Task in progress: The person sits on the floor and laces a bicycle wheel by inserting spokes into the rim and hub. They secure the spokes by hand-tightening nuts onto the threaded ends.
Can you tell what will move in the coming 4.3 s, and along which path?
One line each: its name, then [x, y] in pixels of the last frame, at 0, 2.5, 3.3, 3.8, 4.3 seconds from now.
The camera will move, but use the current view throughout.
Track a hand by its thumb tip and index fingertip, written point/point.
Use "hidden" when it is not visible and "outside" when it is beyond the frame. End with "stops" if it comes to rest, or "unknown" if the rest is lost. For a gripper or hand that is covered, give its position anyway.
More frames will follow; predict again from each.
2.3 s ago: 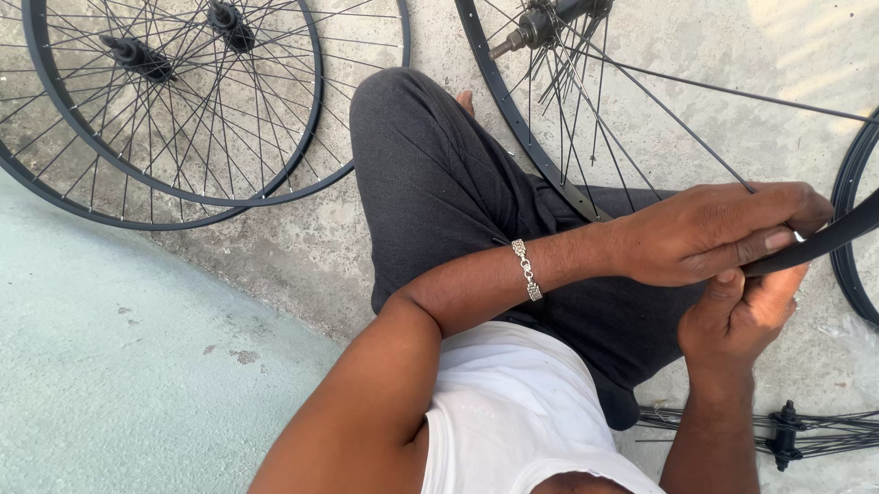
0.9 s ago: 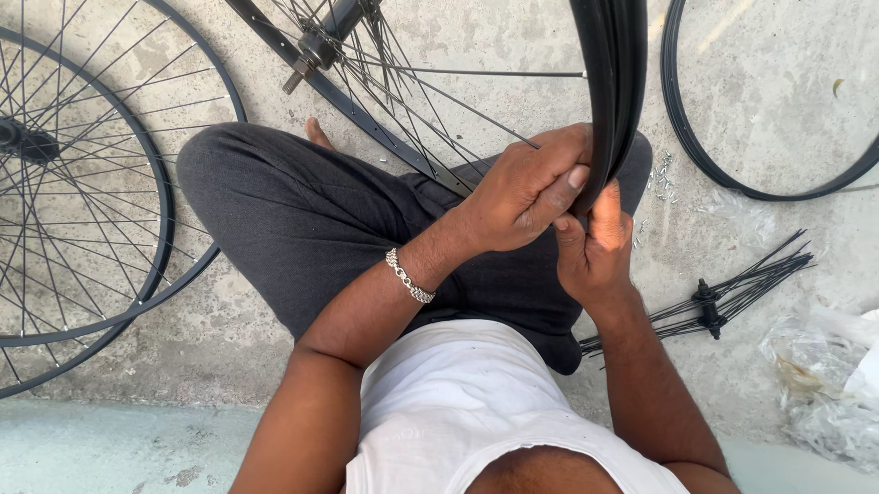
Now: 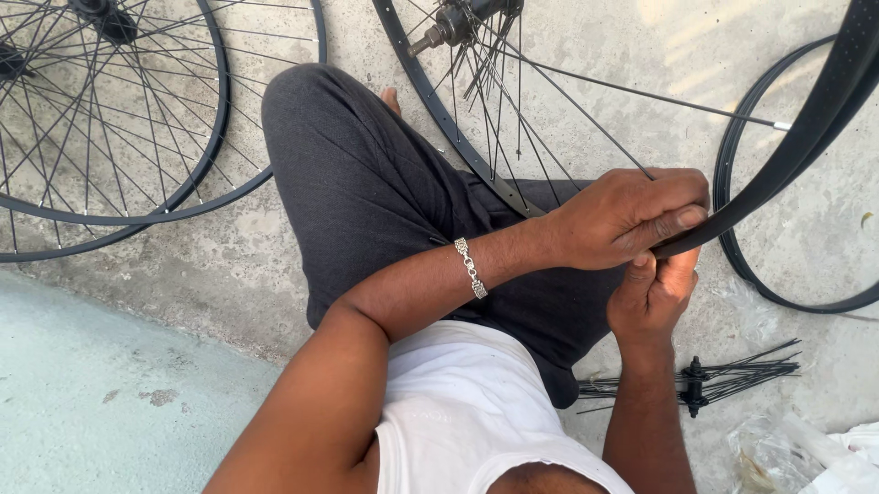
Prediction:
partly laced black bicycle wheel: [563, 75] hidden hidden [666, 49] [645, 37]
right hand: [647, 257]/[659, 215] [596, 171]/[643, 146] [630, 245]/[650, 186] [605, 263]/[706, 246] [673, 225]/[755, 185]

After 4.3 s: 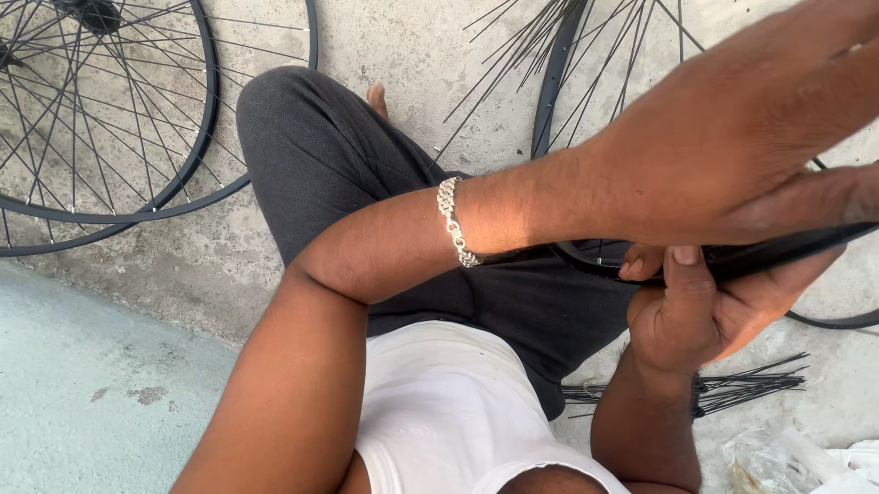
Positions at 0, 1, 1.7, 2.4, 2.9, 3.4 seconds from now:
partly laced black bicycle wheel: [659, 41] [688, 54] [682, 81] [681, 89] [688, 82] [691, 86]
left hand: [754, 171]/[806, 110] [565, 17]/outside [558, 38]/[561, 17] [566, 40]/[572, 27] [574, 51]/[573, 47] [571, 66]/[575, 54]
right hand: [688, 249]/[784, 207] [687, 250]/[765, 197] [670, 249]/[733, 201] [664, 253]/[724, 207] stops

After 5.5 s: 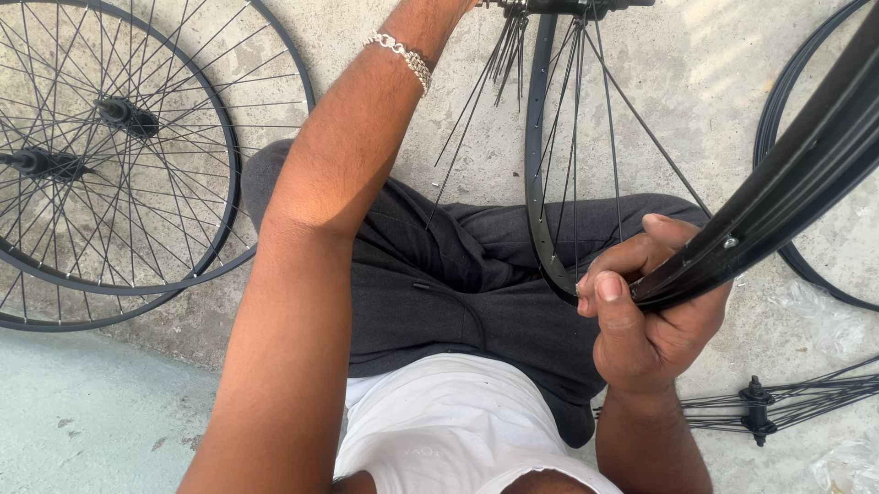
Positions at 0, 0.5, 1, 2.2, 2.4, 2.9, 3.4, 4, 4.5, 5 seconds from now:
partly laced black bicycle wheel: [618, 75] [625, 75] [644, 94] [644, 90] [636, 89] [635, 88] [641, 80] [627, 93] [625, 83] [636, 90]
right hand: [606, 271]/[652, 225] [606, 270]/[654, 227] [619, 266]/[665, 224] [619, 268]/[666, 218] [618, 267]/[658, 222] [626, 263]/[668, 217] [612, 267]/[638, 226] [604, 260]/[607, 247] [605, 259]/[606, 249] [604, 261]/[629, 225]

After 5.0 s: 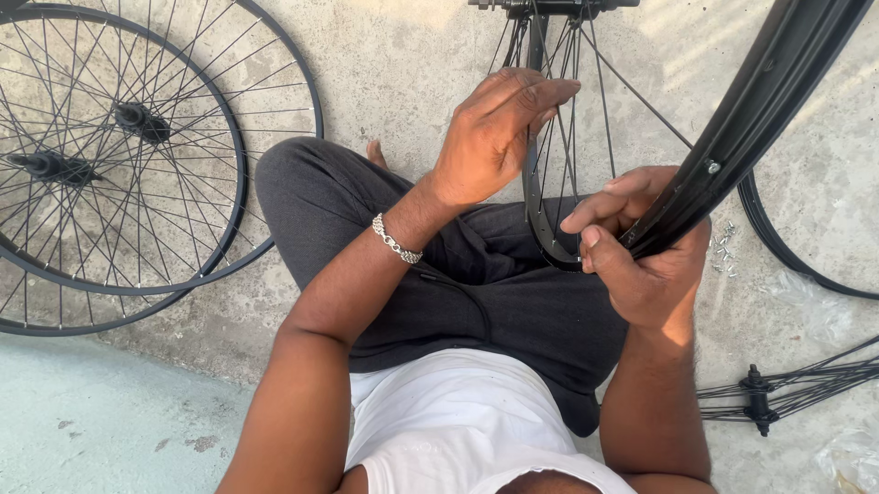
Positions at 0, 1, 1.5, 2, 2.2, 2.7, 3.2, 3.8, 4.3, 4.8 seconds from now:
partly laced black bicycle wheel: [611, 69] [631, 68] [620, 64] [622, 39] [635, 21] [660, 21] [549, 44] [591, 4] stops
right hand: [594, 227]/[614, 189] [590, 236]/[606, 193] [589, 239]/[607, 195] [593, 243]/[607, 200] [602, 250]/[622, 200] [667, 254]/[715, 235] [816, 243]/[819, 231] [860, 212]/[855, 210] [864, 208]/[858, 204] [857, 209]/[855, 205]

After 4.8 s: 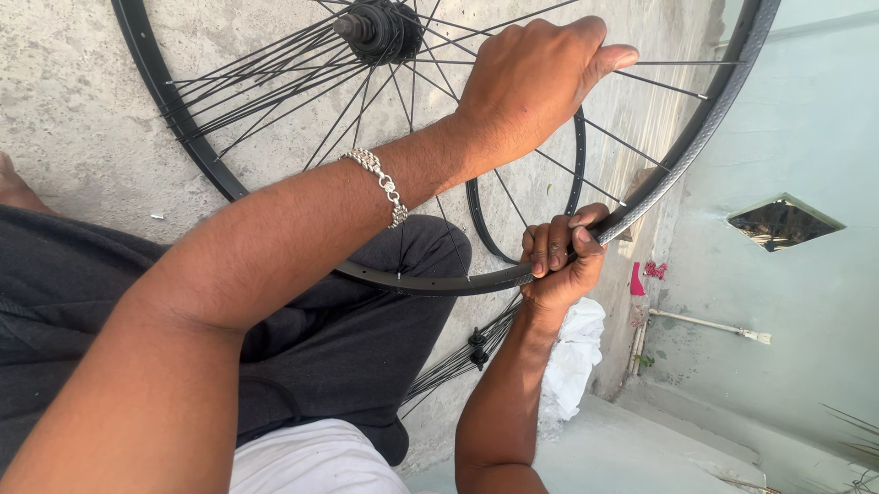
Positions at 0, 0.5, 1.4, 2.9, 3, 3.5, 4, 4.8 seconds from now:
partly laced black bicycle wheel: [419, 41] [417, 40] [417, 37] [401, 75] [400, 73] [414, 62] [410, 66] [404, 66]
left hand: [633, 71]/[577, 74] [641, 45]/[604, 42] outside/[579, 2] [604, 109]/[559, 100] [613, 80]/[572, 79] [601, 34]/[580, 44] [586, 40]/[566, 49] [577, 26]/[559, 37]
right hand: [586, 228]/[579, 226] [588, 224]/[580, 225] [579, 231]/[575, 231] [654, 276]/[569, 224] stops

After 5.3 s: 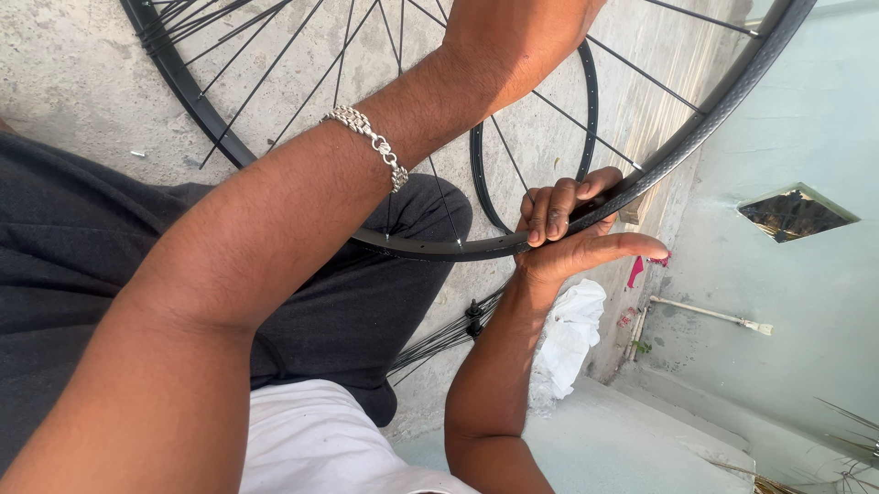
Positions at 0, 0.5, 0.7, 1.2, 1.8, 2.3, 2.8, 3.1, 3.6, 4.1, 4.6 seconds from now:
partly laced black bicycle wheel: [412, 27] [411, 26] [407, 22] [412, 16] [409, 5] outside outside outside outside outside outside
left hand: outside/[579, 3] outside outside outside outside outside/[657, 22] outside outside outside outside outside
right hand: [660, 265]/[581, 199] [657, 262]/[578, 198] [657, 263]/[578, 197] [654, 265]/[574, 204] [631, 251]/[571, 208] [538, 272]/[538, 271] [503, 313]/[536, 265] [495, 250]/[509, 240] [464, 246]/[461, 236] [476, 254]/[473, 256] [519, 231]/[509, 236]

